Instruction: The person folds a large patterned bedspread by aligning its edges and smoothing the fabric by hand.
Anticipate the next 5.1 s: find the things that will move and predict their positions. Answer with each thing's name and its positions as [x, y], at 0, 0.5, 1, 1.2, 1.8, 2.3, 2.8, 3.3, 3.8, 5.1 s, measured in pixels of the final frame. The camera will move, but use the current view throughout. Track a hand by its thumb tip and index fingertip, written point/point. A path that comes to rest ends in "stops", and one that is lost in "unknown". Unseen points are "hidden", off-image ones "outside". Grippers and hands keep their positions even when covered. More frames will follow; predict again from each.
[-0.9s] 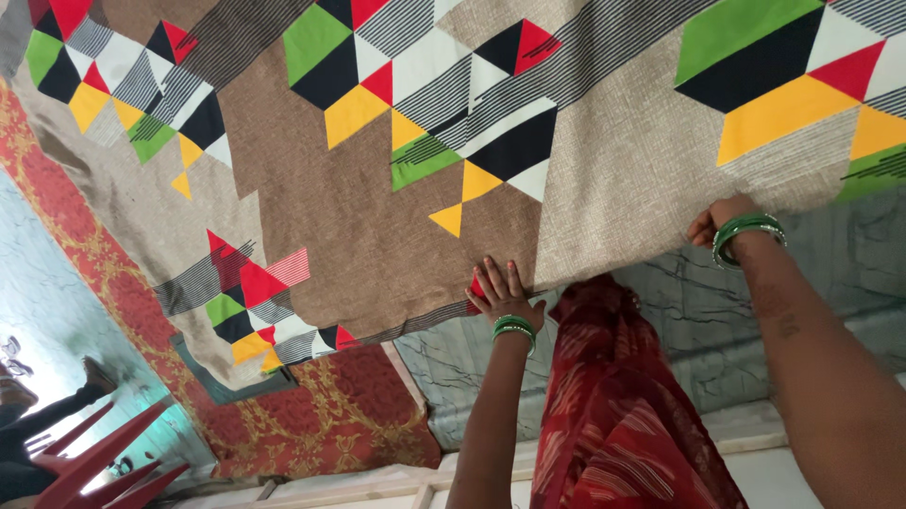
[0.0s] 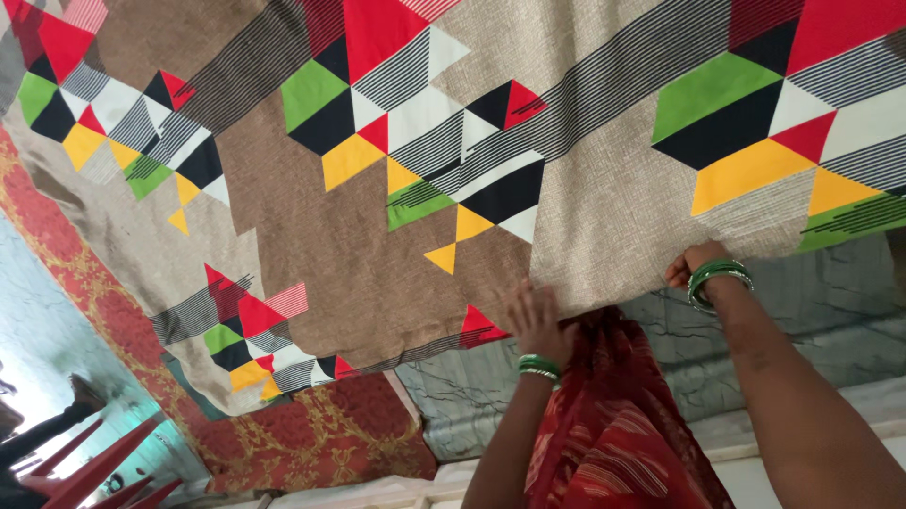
left hand: [577, 322]/[541, 282] [646, 287]/[634, 243] [626, 229]/[593, 191] [629, 197]/[593, 157] [636, 253]/[596, 218] [661, 257]/[602, 218] [662, 257]/[601, 216] [665, 262]/[620, 231] [675, 285]/[627, 229] [666, 293]/[628, 228]
right hand: [685, 256]/[671, 269] [682, 257]/[668, 270] [681, 260]/[666, 274] [681, 260]/[667, 276] [681, 263]/[666, 276] [677, 264]/[664, 276] [667, 267]/[659, 274] [670, 270]/[662, 282] [746, 222]/[737, 219] [797, 228]/[797, 226]

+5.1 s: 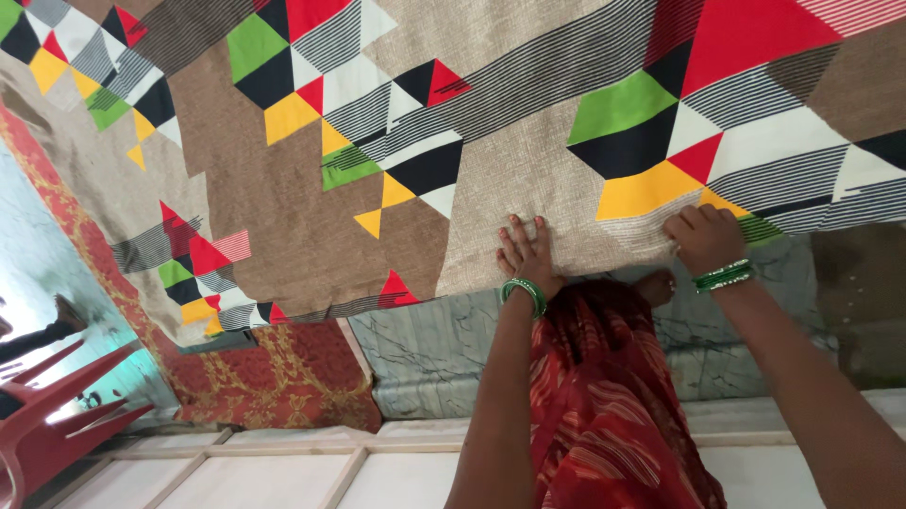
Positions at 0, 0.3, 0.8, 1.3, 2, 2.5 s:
left hand: [563, 282]/[536, 216] [562, 280]/[535, 216] [555, 277]/[535, 216] [541, 277]/[536, 214] [544, 276]/[535, 214] [549, 276]/[534, 214]
right hand: [676, 235]/[675, 233] [675, 234]/[683, 237] [689, 229]/[685, 226] [681, 224]/[680, 227] [729, 226]/[724, 226] [732, 208]/[734, 215]

